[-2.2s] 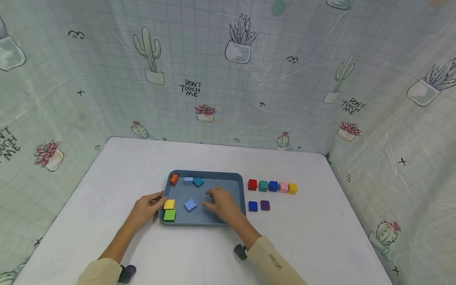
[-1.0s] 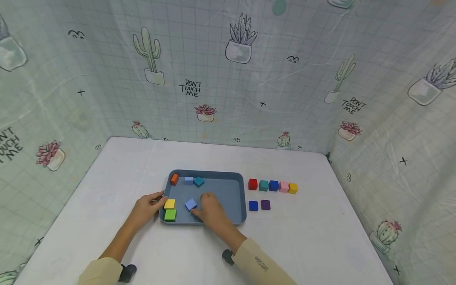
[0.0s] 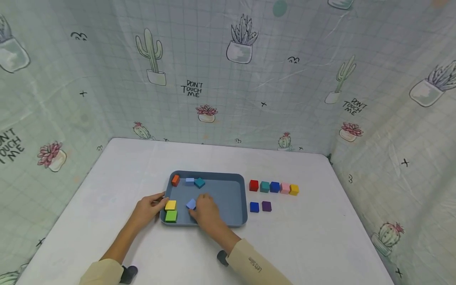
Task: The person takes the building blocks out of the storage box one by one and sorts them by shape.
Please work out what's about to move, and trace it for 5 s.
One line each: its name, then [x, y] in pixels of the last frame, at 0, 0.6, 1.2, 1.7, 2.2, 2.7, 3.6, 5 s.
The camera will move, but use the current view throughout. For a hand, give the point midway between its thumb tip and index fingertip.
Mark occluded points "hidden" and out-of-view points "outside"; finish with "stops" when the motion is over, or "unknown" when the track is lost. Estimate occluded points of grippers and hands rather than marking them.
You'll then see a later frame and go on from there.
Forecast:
light blue flat square block: [191, 204] [193, 204] [195, 204] [197, 203] [204, 201] [213, 199] [228, 196] [261, 192]
right hand: [194, 207] [196, 207] [196, 207] [199, 205] [205, 204] [213, 203] [228, 199] [262, 195]

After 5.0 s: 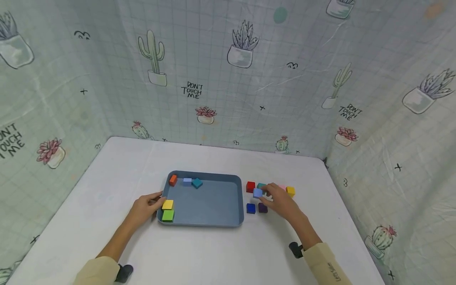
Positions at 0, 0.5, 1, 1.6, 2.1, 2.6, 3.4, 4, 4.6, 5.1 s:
light blue flat square block: [258, 193] [265, 196] [270, 198] [274, 205] [274, 209] stops
right hand: [259, 197] [267, 200] [272, 202] [274, 206] [275, 210] [275, 209] [264, 201] [247, 195] [238, 191] [231, 189]

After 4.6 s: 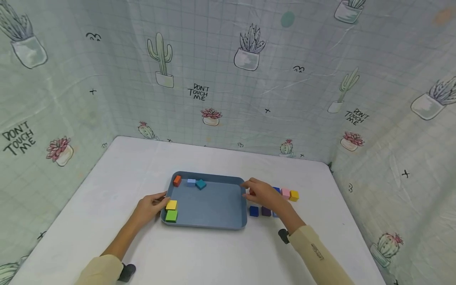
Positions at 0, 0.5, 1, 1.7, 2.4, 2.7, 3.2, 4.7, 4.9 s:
teal flat square block: [201, 184] [201, 184] [201, 184] [201, 184] [201, 184] [200, 184] [200, 185] [207, 190] [209, 190]
right hand: [242, 194] [235, 191] [229, 191] [216, 190] [206, 190] [203, 190] [201, 188] [209, 193] [210, 192]

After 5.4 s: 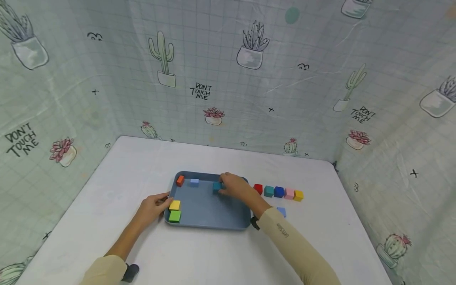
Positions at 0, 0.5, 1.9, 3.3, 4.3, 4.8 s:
teal flat square block: [217, 187] [226, 186] [259, 185] [287, 203] [292, 210] [290, 211]
right hand: [218, 189] [227, 188] [260, 188] [288, 204] [292, 212] [281, 199]

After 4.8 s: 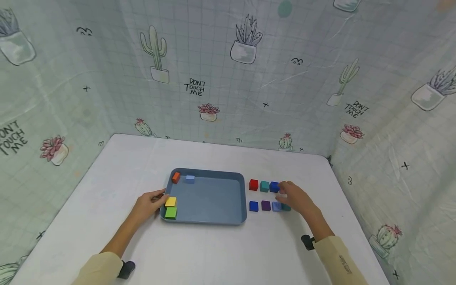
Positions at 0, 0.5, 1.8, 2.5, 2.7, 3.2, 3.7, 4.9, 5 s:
light blue flat square block: [190, 179] [190, 179] [190, 179] hidden hidden hidden [205, 182] stops
right hand: [276, 194] [252, 185] [202, 184] [188, 183] [191, 181] [198, 182] [208, 185] stops

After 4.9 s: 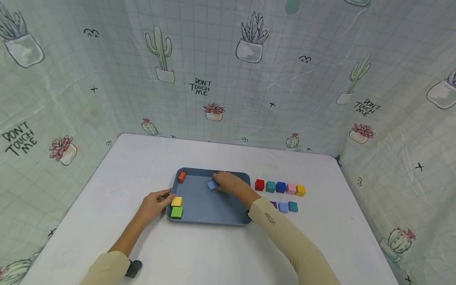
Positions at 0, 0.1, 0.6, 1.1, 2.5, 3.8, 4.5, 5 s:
light blue flat square block: [212, 185] [212, 185] [223, 181] [238, 178] [281, 185] [303, 205] stops
right hand: [213, 187] [213, 187] [224, 182] [238, 179] [283, 185] [305, 208] stops

